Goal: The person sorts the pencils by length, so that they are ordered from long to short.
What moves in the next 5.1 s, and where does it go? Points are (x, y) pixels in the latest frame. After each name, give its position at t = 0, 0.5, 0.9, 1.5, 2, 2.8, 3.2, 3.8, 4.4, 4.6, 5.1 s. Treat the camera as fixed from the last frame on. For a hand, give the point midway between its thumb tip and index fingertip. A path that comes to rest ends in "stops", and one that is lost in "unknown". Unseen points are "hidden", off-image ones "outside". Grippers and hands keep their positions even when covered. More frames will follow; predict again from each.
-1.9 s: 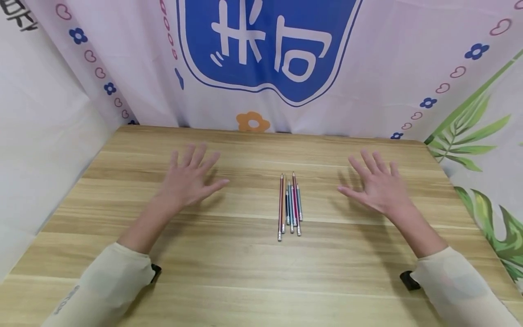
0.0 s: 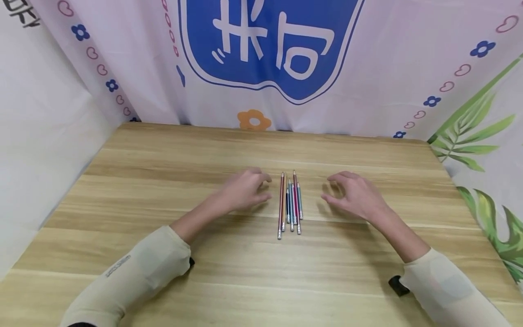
red striped pencil: (281, 205) (281, 205) (281, 205) (281, 205) (281, 205) (277, 205) (263, 200) (258, 197) (252, 193) (248, 192) (241, 191)
left hand: (264, 190) (270, 192) (272, 191) (274, 192) (275, 190) (272, 189) (265, 186) (263, 186) (255, 181) (252, 180) (247, 180)
right hand: (318, 188) (314, 191) (309, 192) (305, 191) (301, 191) (301, 191) (301, 190) (299, 191) (296, 192) stops

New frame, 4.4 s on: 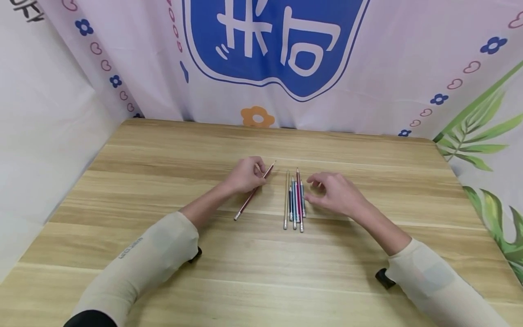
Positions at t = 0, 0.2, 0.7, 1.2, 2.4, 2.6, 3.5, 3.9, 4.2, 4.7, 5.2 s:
red striped pencil: (255, 191) (251, 190) (244, 189) (239, 187) (214, 187) (210, 188) (205, 190) stops
left hand: (258, 179) (255, 178) (250, 177) (242, 177) (216, 175) (213, 176) (205, 178) stops
right hand: (299, 190) (299, 190) (297, 190) (295, 189) (289, 180) (289, 178) stops

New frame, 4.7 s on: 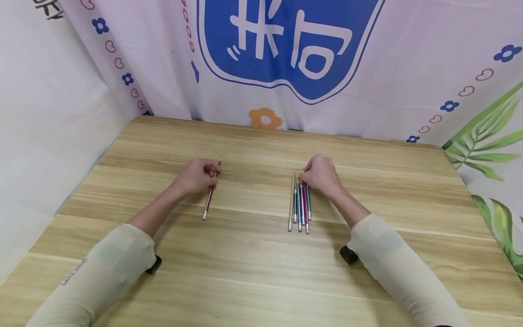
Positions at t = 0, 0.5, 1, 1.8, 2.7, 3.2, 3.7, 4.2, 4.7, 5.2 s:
red striped pencil: (306, 201) (309, 202) (306, 201) (307, 198) (300, 196) (291, 197) (287, 197) (281, 198) (277, 198) (268, 197)
right hand: (295, 177) (294, 176) (295, 172) (293, 170) (282, 169) (272, 170) (269, 170) (261, 172) (256, 171) (251, 170)

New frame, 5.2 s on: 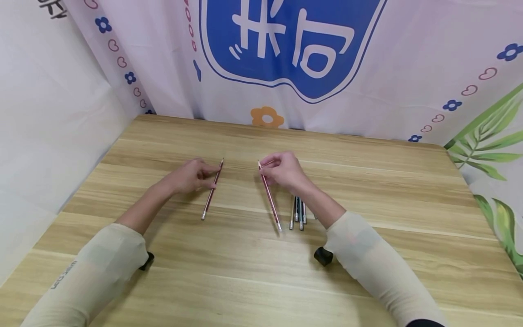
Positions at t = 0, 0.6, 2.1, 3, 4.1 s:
red striped pencil: (270, 196) (266, 196) (250, 195) (238, 193) (225, 188)
right hand: (253, 169) (249, 168) (235, 169) (226, 167) (222, 163)

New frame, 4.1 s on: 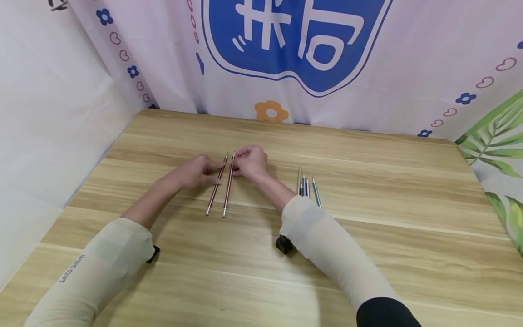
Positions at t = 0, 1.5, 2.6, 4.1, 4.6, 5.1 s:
left hand: (216, 173) (218, 170) (217, 171) (217, 171) (220, 167) (229, 166)
right hand: (226, 159) (221, 160) (221, 171) (241, 173) (259, 169) (275, 170)

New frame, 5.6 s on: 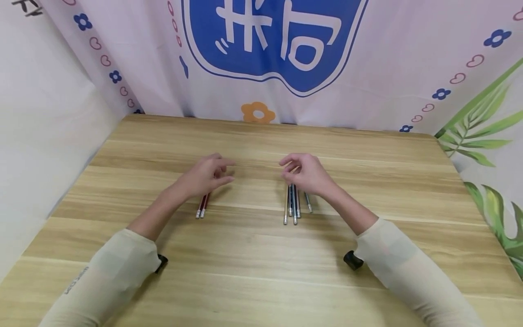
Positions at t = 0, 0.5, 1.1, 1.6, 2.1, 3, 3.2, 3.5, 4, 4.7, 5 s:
yellow pencil: (287, 196) (287, 196) (287, 196) (287, 196) (287, 196) (281, 191) (277, 189) (273, 187) (272, 187) (264, 185) (256, 185)
left hand: (227, 172) (230, 175) (253, 182) (268, 186) (279, 187) (278, 182) (276, 181) (273, 181) (270, 186) (265, 177) (259, 175)
right hand: (274, 170) (285, 172) (292, 176) (296, 181) (295, 180) (291, 189) (290, 188) (289, 189) stops

